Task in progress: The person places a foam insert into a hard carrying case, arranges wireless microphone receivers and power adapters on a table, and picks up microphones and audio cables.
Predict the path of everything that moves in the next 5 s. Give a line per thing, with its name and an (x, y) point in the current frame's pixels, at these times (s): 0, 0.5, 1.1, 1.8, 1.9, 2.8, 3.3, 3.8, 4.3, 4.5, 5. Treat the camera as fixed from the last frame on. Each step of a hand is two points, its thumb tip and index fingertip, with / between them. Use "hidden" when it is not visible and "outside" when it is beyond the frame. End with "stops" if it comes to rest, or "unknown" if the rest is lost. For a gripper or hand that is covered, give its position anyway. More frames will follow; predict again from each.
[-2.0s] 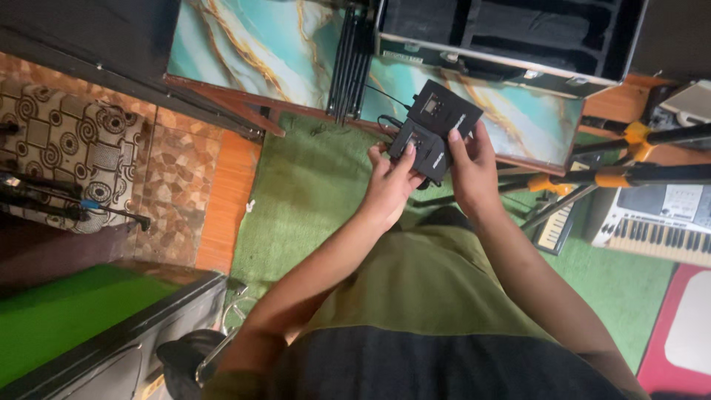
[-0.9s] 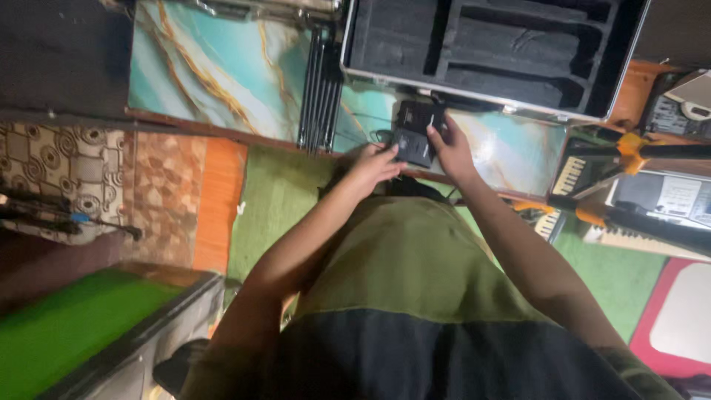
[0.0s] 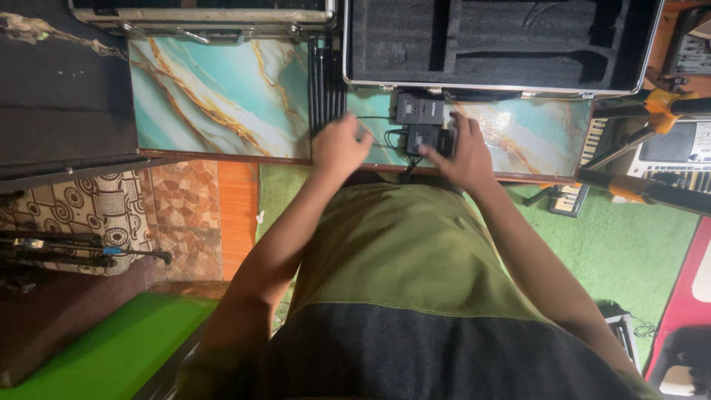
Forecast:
black wireless bodypack receiver with cable: (428, 140) (393, 141) (393, 141) (393, 141) (393, 141) (393, 141) (393, 141) (393, 141) (393, 141) (393, 141) hidden
left hand: (367, 133)/(353, 132) (342, 132)/(336, 109) (345, 133)/(346, 102) (343, 120)/(341, 96) (339, 123)/(339, 90) (334, 118)/(327, 75) (431, 187)/(439, 104) (608, 215)/(694, 107) outside outside outside
right hand: (425, 151)/(457, 117) (414, 159)/(438, 121) (402, 160)/(421, 110) (389, 157)/(417, 104) (387, 157)/(414, 104) (426, 153)/(462, 115) (559, 215)/(626, 168) outside outside outside outside

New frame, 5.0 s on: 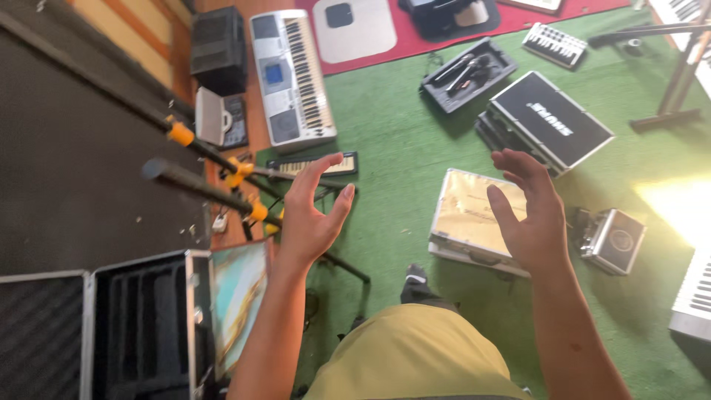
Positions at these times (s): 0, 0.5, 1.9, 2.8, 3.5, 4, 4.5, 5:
left hand: (349, 190)/(338, 159) (420, 136)/(411, 111) outside outside outside outside outside (460, 51)/(456, 52)
right hand: (492, 190)/(509, 152) (576, 150)/(592, 114) outside outside outside outside (520, 9)/(532, 7) (469, 61)/(475, 63)

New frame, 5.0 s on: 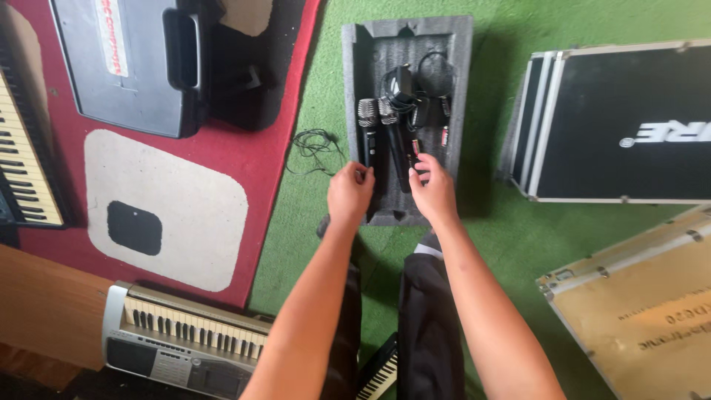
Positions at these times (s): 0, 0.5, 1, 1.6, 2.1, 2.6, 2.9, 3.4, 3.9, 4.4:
black handheld microphone: (370, 139) (370, 137) (369, 142) (361, 321) hidden hidden hidden hidden hidden hidden
black handheld microphone: (396, 142) (393, 133) (395, 141) (454, 319) hidden hidden hidden hidden hidden hidden
left hand: (371, 172)/(363, 174) (378, 157)/(363, 154) (382, 161)/(367, 168) outside/(369, 388) unknown
right hand: (409, 169)/(419, 152) (391, 154)/(407, 141) (392, 161)/(406, 155) (458, 399)/(445, 357) unknown

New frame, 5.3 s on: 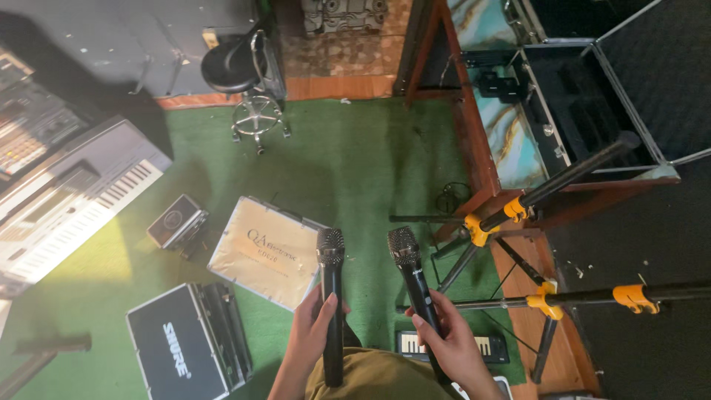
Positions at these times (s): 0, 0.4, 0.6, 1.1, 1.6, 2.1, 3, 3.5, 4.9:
black handheld microphone: (332, 302) (321, 228) (319, 199) (339, 156) (376, 106) (395, 64) outside (418, 5) outside
black handheld microphone: (421, 300) (399, 238) (392, 218) (407, 177) (441, 113) (446, 71) outside outside (532, 5)
left hand: (333, 295)/(340, 289) (325, 222)/(331, 216) (323, 197)/(329, 194) (341, 153)/(346, 148) (379, 101)/(382, 100) (400, 60)/(399, 61) outside outside outside
right hand: (416, 320)/(421, 292) (390, 255)/(403, 234) (383, 231)/(397, 213) (399, 187)/(412, 175) (438, 121)/(443, 111) (449, 77)/(450, 72) (424, 2)/(435, 7) (438, 14)/(449, 15) (552, 14)/(547, 25)

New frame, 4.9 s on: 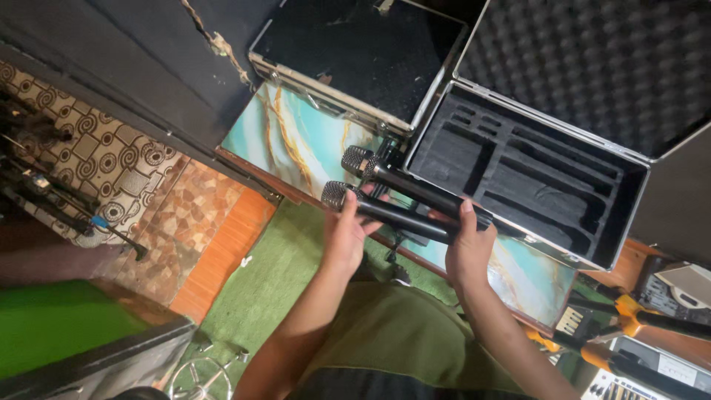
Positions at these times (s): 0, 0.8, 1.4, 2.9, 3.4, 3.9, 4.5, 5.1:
black handheld microphone: (389, 213) (374, 190) (426, 221) (502, 278) (505, 274) (509, 271) (512, 263) (507, 262)
black handheld microphone: (417, 189) (390, 166) (444, 203) (509, 262) (508, 257) (513, 254) (517, 248) (508, 247)
left hand: (351, 190)/(358, 183) (323, 139)/(335, 138) (386, 161)/(396, 163) (478, 239)/(471, 222) (473, 247)/(464, 220) (477, 274)/(482, 228) (469, 259)/(477, 225) (465, 257)/(466, 227)
right hand: (469, 204)/(459, 197) (457, 171)/(442, 172) (506, 232)/(498, 224) (547, 289)/(555, 282) (551, 286)/(560, 279) (535, 286)/(565, 277) (539, 285)/(573, 273) (529, 281)/(557, 275)

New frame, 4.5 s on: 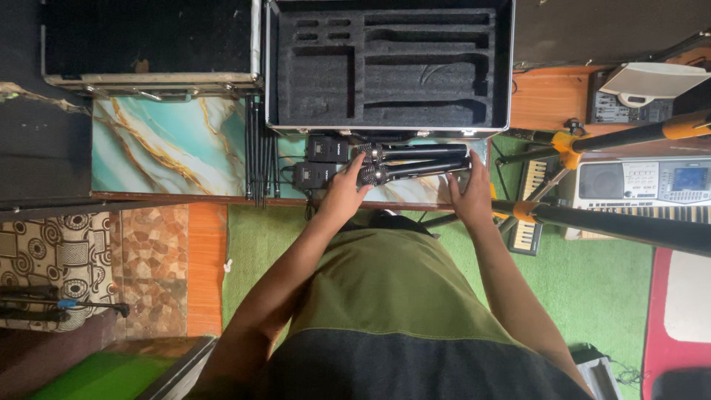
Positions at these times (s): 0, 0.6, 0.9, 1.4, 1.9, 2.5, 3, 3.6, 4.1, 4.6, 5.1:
left hand: (371, 187)/(362, 150) (369, 186)/(356, 155) (369, 184)/(358, 152) (368, 183)/(355, 151) (363, 176)/(347, 145) (298, 106)/(272, 17) (250, 98)/(241, 17) (297, 201)/(331, 156) (428, 386)/(475, 367) outside outside
right hand: (448, 177)/(474, 150) (439, 177)/(462, 160) (437, 179)/(475, 150) (442, 179)/(464, 161) (453, 174)/(476, 153) (533, 117)/(564, 61) (504, 170)/(546, 118) (436, 380)/(491, 372) outside outside outside

